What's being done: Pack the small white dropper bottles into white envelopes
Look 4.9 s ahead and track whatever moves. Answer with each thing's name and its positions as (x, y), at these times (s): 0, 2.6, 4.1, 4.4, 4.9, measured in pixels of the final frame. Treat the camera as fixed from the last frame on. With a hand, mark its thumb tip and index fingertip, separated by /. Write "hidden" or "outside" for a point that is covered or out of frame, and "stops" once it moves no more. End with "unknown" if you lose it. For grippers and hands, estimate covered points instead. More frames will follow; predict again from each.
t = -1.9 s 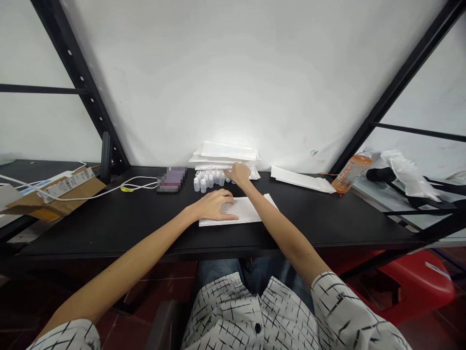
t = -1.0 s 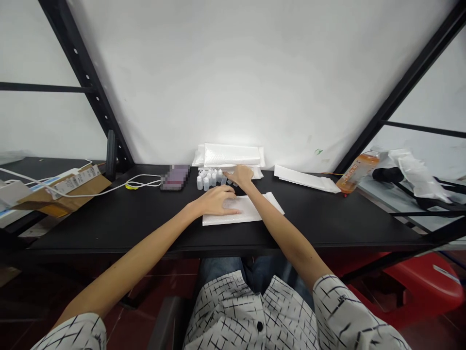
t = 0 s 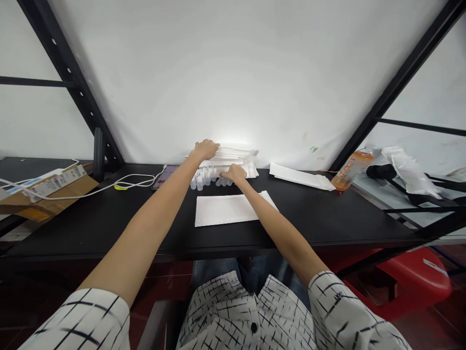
white padded envelope: (235, 209) (224, 202) (222, 201) (221, 199) (222, 197)
small white dropper bottle: hidden (274, 184) (259, 187) (257, 189) hidden
small white dropper bottle: hidden (284, 188) (297, 189) stops
left hand: (217, 148)/(219, 148) (246, 212)/(247, 194) (245, 204)/(247, 187) (243, 202)/(245, 185) (243, 199)/(244, 183)
right hand: (223, 175)/(228, 174) (276, 174)/(279, 176) (258, 178)/(262, 177) (254, 185)/(256, 184) (272, 181)/(275, 183)

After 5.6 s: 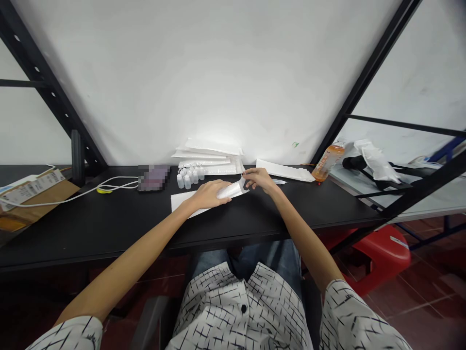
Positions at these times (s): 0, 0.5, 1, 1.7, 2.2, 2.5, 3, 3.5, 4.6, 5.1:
white padded envelope: (210, 197) (207, 197) (210, 197) (209, 198) (208, 198) (210, 199) (209, 198) (212, 196) (243, 150) (216, 140)
small white dropper bottle: (280, 182) (280, 182) (280, 182) (244, 187) hidden hidden hidden hidden hidden hidden
left hand: (230, 199)/(232, 185) (228, 198)/(231, 184) (230, 205)/(230, 187) (231, 199)/(230, 189) (229, 204)/(232, 188) (231, 202)/(232, 187) (231, 201)/(231, 187) (232, 198)/(231, 183) (229, 179)/(225, 162) (224, 177)/(222, 181)
right hand: (241, 176)/(243, 175) (238, 190)/(237, 192) (276, 176)/(277, 177) (242, 186)/(242, 188) (239, 193)/(238, 191) (242, 184)/(243, 182) (240, 192)/(238, 190) (248, 174)/(247, 173) (263, 150)/(268, 153) (228, 135)/(231, 140)

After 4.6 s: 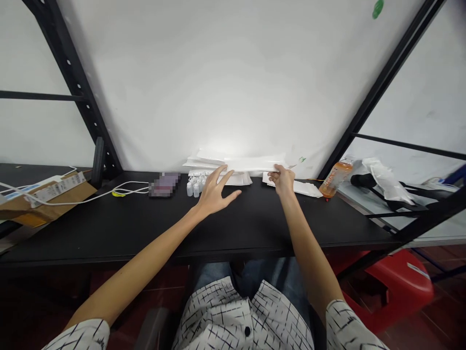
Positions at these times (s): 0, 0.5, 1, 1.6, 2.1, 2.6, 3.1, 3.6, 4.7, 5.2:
white padded envelope: (252, 163) (226, 152) (228, 155) (228, 155) (228, 155) (228, 155) (228, 151) hidden (226, 156) (226, 156)
white padded envelope: (298, 186) (298, 186) (298, 186) (291, 184) (291, 184) (288, 175) (289, 168) (258, 197) (251, 203) (244, 204)
left hand: (237, 190)/(234, 173) (232, 188)/(230, 192) (233, 190)/(230, 194) (232, 194)/(230, 199) (233, 195)/(230, 201) (238, 188)/(236, 182) (230, 152)/(230, 156) unknown
right hand: (271, 164)/(276, 167) (237, 147)/(239, 152) (242, 160)/(243, 165) (289, 191)/(286, 183) (290, 190)/(288, 189) (294, 181)/(290, 180) (296, 175)/(293, 171) (271, 199)/(265, 198) (254, 211)/(256, 210) (234, 189)/(238, 195)

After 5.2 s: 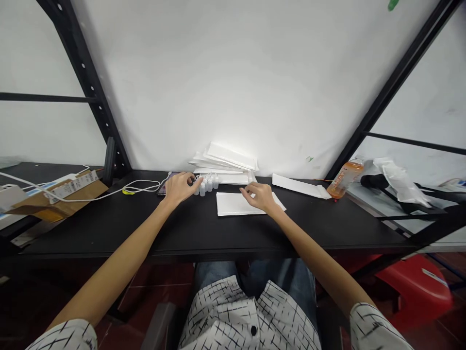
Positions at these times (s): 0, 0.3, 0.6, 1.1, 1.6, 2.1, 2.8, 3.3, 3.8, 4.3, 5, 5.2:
white padded envelope: (249, 203) (249, 203) (249, 203) (249, 203) (242, 203) (231, 203) (230, 202) (224, 208) (204, 207) (204, 207) (211, 201) (210, 205)
small white dropper bottle: (216, 182) (216, 182) (202, 186) (267, 177) (275, 190) (270, 193) hidden hidden hidden hidden hidden hidden
small white dropper bottle: hidden hidden hidden hidden (216, 182) (216, 182) (216, 182) (216, 182) (216, 182) (217, 181) (246, 195) hidden
left hand: (202, 178)/(195, 181) (192, 171)/(190, 181) (191, 171)/(195, 179) (235, 190)/(230, 194) (254, 216)/(254, 202) (242, 212)/(244, 202) (242, 204)/(245, 196) (239, 218)/(242, 198) (216, 217)/(224, 201) (215, 216)/(224, 202) (223, 204)/(229, 194) (227, 208)/(230, 196)
right hand: (240, 189)/(245, 195) (209, 182)/(209, 179) (203, 182)/(202, 183) (274, 170)/(276, 174) (280, 181)/(282, 184) (271, 185)/(275, 188) (263, 195)/(262, 195) (257, 200)/(254, 199) (230, 174)/(228, 172) (221, 175)/(219, 177) (249, 194)/(249, 194) (244, 204)/(244, 204)

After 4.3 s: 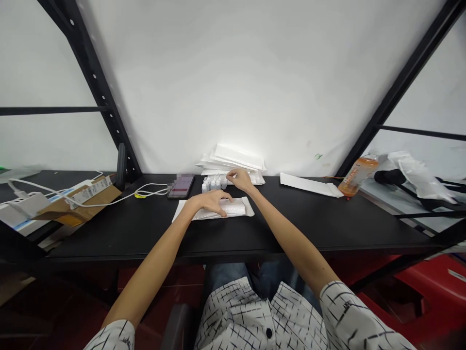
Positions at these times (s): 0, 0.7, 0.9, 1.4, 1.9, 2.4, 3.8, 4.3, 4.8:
white padded envelope: (213, 208) (220, 202) (218, 205) (212, 206) (206, 207) (207, 206) (222, 203) stops
small white dropper bottle: (224, 182) (255, 195) hidden hidden hidden hidden hidden hidden hidden
small white dropper bottle: hidden hidden hidden (218, 181) (217, 181) (227, 185) (271, 180) (259, 193) (258, 195)
left hand: (225, 216)/(232, 202) (232, 205)/(238, 194) (237, 209)/(239, 196) (232, 212)/(236, 198) (225, 214)/(228, 204) (226, 213)/(229, 204) (239, 206)/(242, 194) stops
right hand: (228, 176)/(227, 177) (258, 194)/(258, 194) (253, 204)/(253, 204) (250, 191)/(249, 191) (216, 179)/(215, 177) (229, 178)/(230, 180) (274, 174)/(278, 179) (258, 191)/(259, 194) (258, 189)/(256, 192)

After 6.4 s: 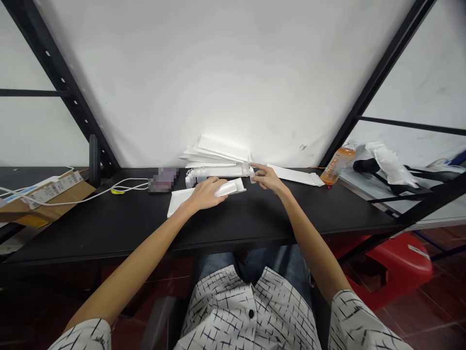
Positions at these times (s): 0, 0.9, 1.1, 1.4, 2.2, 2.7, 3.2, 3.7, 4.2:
white padded envelope: (206, 195) (205, 196) (205, 195) (205, 195) (205, 198) (204, 200) (206, 199) (225, 193) (227, 191)
small white dropper bottle: (253, 176) (246, 179) (243, 179) (239, 183) (239, 186) (238, 192) hidden hidden hidden
left hand: (225, 195)/(227, 183) (225, 195)/(226, 184) (224, 195)/(226, 184) (223, 194)/(226, 183) (224, 191)/(225, 188) (223, 202)/(229, 191) (227, 201)/(230, 188) (248, 192)/(246, 178) (239, 196)/(235, 184)
right hand: (252, 179)/(248, 167) (245, 178)/(250, 167) (239, 181)/(245, 172) (237, 180)/(242, 174) (237, 183)/(246, 184) (237, 190)/(242, 188) (237, 193)/(236, 191) (251, 182)/(249, 183) (252, 174)/(254, 175)

